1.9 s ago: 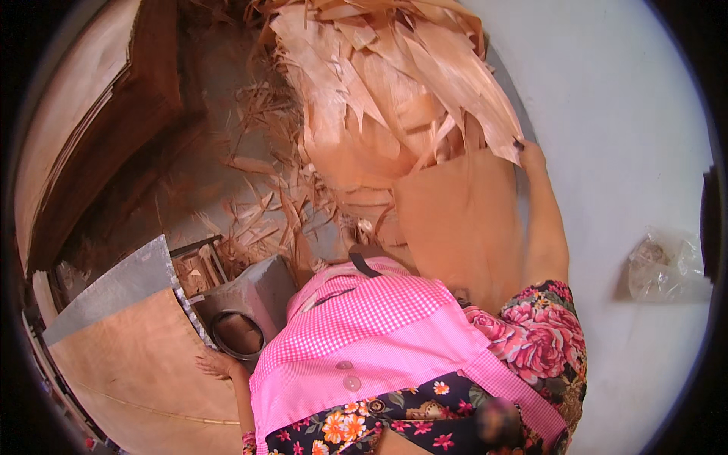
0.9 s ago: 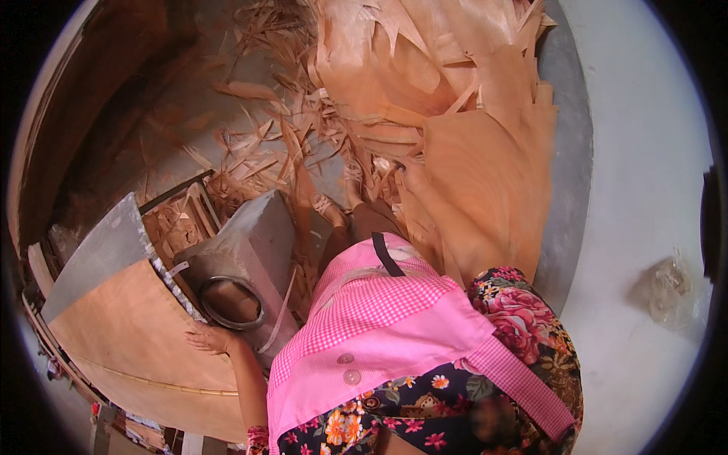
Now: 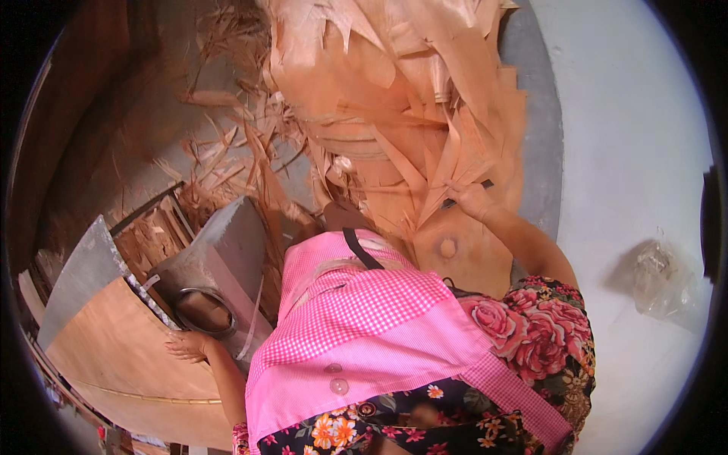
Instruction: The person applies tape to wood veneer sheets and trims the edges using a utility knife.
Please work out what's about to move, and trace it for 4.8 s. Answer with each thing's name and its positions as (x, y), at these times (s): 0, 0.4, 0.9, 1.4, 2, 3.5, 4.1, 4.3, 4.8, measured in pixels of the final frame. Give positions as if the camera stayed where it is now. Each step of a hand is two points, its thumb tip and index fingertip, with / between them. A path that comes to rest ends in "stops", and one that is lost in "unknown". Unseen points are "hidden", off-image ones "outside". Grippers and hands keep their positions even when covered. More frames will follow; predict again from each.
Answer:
black utility knife: (466, 195) (476, 208) (505, 219) (431, 288) (440, 288) (489, 269) (482, 266) (481, 266) (490, 267)
long veneer sheet with knot hole: (461, 227) (472, 243) (474, 294) (473, 292) (501, 320) (478, 256) (473, 271) (481, 267) (482, 251)
left hand: (174, 331)/(165, 344) (176, 320)/(167, 333) (168, 321)/(154, 328) (359, 274)/(358, 256) (450, 217)/(448, 212) (399, 237)/(396, 234) (398, 244)/(393, 242) (413, 252)/(405, 242) (456, 235)/(447, 219)
right hand: (454, 195)/(449, 192) (468, 206)/(468, 204) (507, 221)/(505, 211) (431, 288)/(429, 280) (442, 285)/(444, 276) (484, 268)/(489, 256) (480, 266)/(480, 253) (480, 267)/(481, 253) (486, 266)/(487, 253)

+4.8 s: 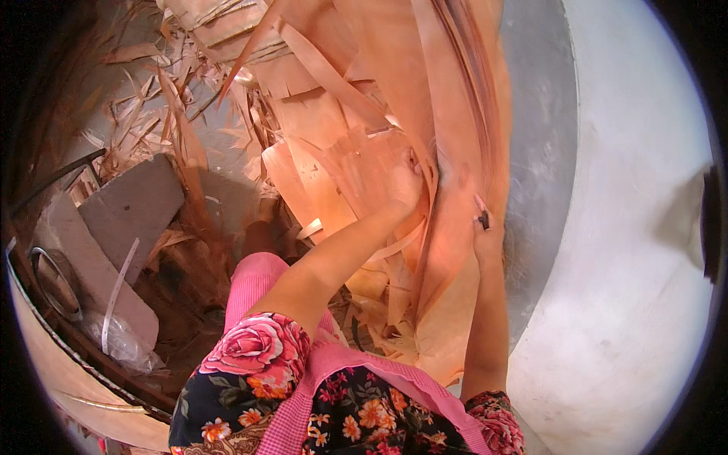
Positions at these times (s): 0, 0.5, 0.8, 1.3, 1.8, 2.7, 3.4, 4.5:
black utility knife: (483, 220) (447, 232) (407, 257) (481, 167) (480, 188) hidden (365, 245) hidden
long veneer sheet with knot hole: (469, 182) (471, 173) (482, 126) (508, 131) (509, 135) (432, 223) (462, 253) (432, 218)
left hand: (421, 166)/(404, 142) (432, 85)/(404, 69) (484, 110)/(490, 94) (414, 87)/(403, 87) (470, 109)/(467, 95) (363, 165)/(358, 157) (452, 162)/(453, 158) (354, 177)/(348, 174)
right hand: (477, 218)/(477, 197) (446, 231)/(442, 208) (411, 247)/(410, 228) (472, 169)/(487, 154) (473, 180)/(483, 167) (405, 255)/(408, 247) (366, 252)/(371, 241) (420, 269)/(427, 259)

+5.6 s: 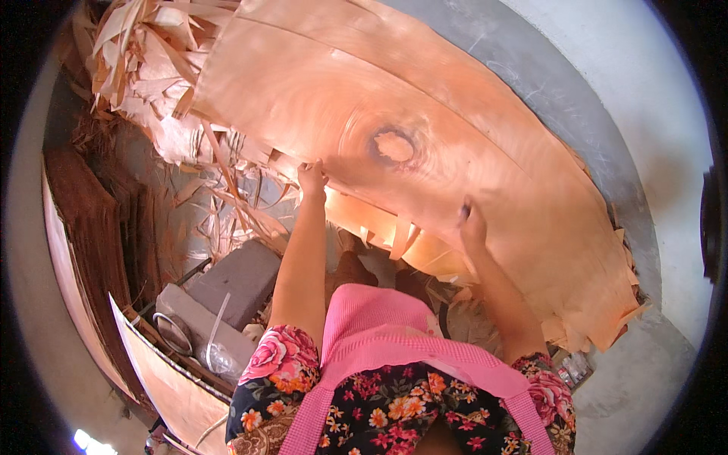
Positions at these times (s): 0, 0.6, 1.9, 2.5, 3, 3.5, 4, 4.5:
black utility knife: (465, 212) (511, 189) (547, 282) (123, 360) (102, 371) (98, 326) hidden hidden
long veneer sheet with knot hole: (427, 171) (416, 174) (378, 278) (152, 437) (142, 423) (108, 391) (108, 386) (98, 393)
left hand: (320, 163)/(314, 162) (309, 175)/(308, 177) unknown
right hand: (460, 210)/(466, 199) (498, 191)/(499, 189) (561, 270)/(567, 261) (115, 365)/(96, 345) (111, 383)/(104, 376) (100, 331)/(101, 336) (89, 298)/(92, 305) (101, 349)/(105, 354)

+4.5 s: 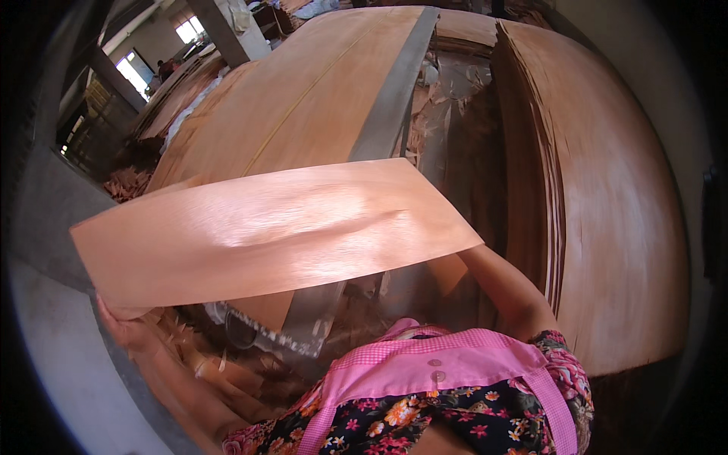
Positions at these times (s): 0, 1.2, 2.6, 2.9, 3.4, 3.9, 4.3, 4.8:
black utility knife: hidden (440, 20) hidden hidden outside (440, 4) (441, 20) (428, 10)
long veneer sheet with knot hole: (284, 227) (377, 86) (350, 109) (355, 112) (364, 100) (371, 90) (386, 99) (382, 101)
left hand: (113, 303)/(101, 291) (336, 107)/(333, 100) (358, 97)/(353, 97) (361, 98)/(356, 98) (379, 84)/(373, 85) (400, 61)/(394, 64) (404, 83)/(399, 87) (410, 65)/(406, 68)
right hand: (429, 217)/(421, 208) (442, 15)/(442, 15) (441, 20)/(439, 22) (435, 15)/(434, 17) outside (433, 2)/(433, 3) (435, 18)/(434, 19) (426, 12)/(424, 9)

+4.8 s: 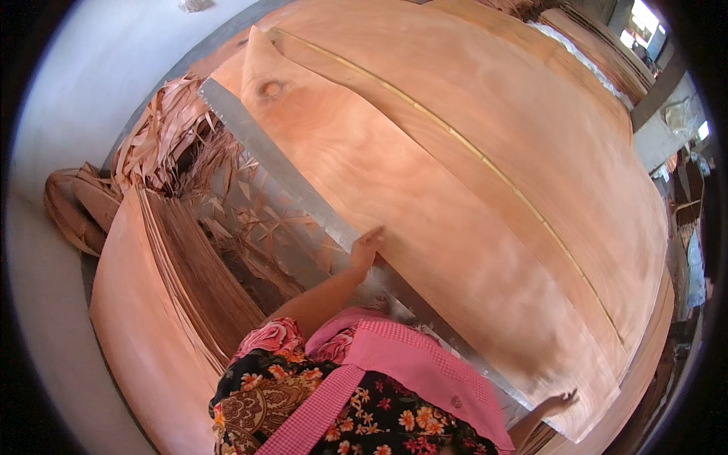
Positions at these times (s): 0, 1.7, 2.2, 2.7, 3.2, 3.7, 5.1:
black utility knife: (569, 397) (253, 98) (253, 96) (248, 101) (224, 78) (237, 69) hidden
long veneer sheet with knot hole: (421, 222) (348, 95) stops
strip of white tape: hidden hidden (284, 59) (284, 59) (278, 59) (259, 68) (256, 20)
left hand: (380, 242)/(382, 235) (193, 106)/(195, 105) (218, 96)/(221, 98) (241, 57)/(246, 58) (271, 53)/(272, 52) (239, 62)/(241, 65) (248, 21)/(250, 22)
right hand: (567, 390)/(577, 391) (249, 93)/(252, 97) (261, 88)/(260, 94) (255, 91)/(257, 96) (229, 74)/(231, 78) (236, 67)/(239, 69) (235, 67)/(245, 62)

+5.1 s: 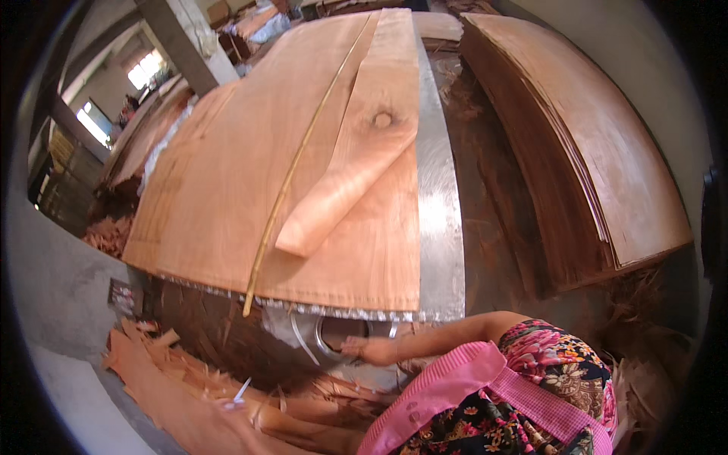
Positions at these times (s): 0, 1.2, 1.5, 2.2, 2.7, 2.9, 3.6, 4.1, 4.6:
black utility knife: hidden (498, 120) (475, 97) (412, 69) (408, 62) (402, 58) (406, 65) (410, 53) (411, 48)
long veneer sheet with knot hole: (370, 131) (370, 131) (370, 131) (391, 96) (390, 108) (384, 101) (380, 84) (385, 75) (399, 77)
strip of white tape: (239, 395) (490, 136) (465, 109) hidden hidden hidden hidden hidden hidden
left hand: (252, 388)/(252, 386) (490, 122)/(486, 117) (468, 103)/(464, 98) (400, 158)/(390, 165) (427, 183)/(421, 191) (413, 188)/(406, 197) (386, 116)/(370, 116) (414, 88)/(403, 83) (424, 78)/(412, 75)
right hand: (359, 365)/(342, 353) (497, 127)/(490, 128) (479, 101)/(472, 101) (415, 67)/(409, 67) (409, 61)/(403, 60) (400, 56)/(396, 57) (408, 65)/(405, 65) (409, 54)/(406, 53) (412, 49)/(407, 46)

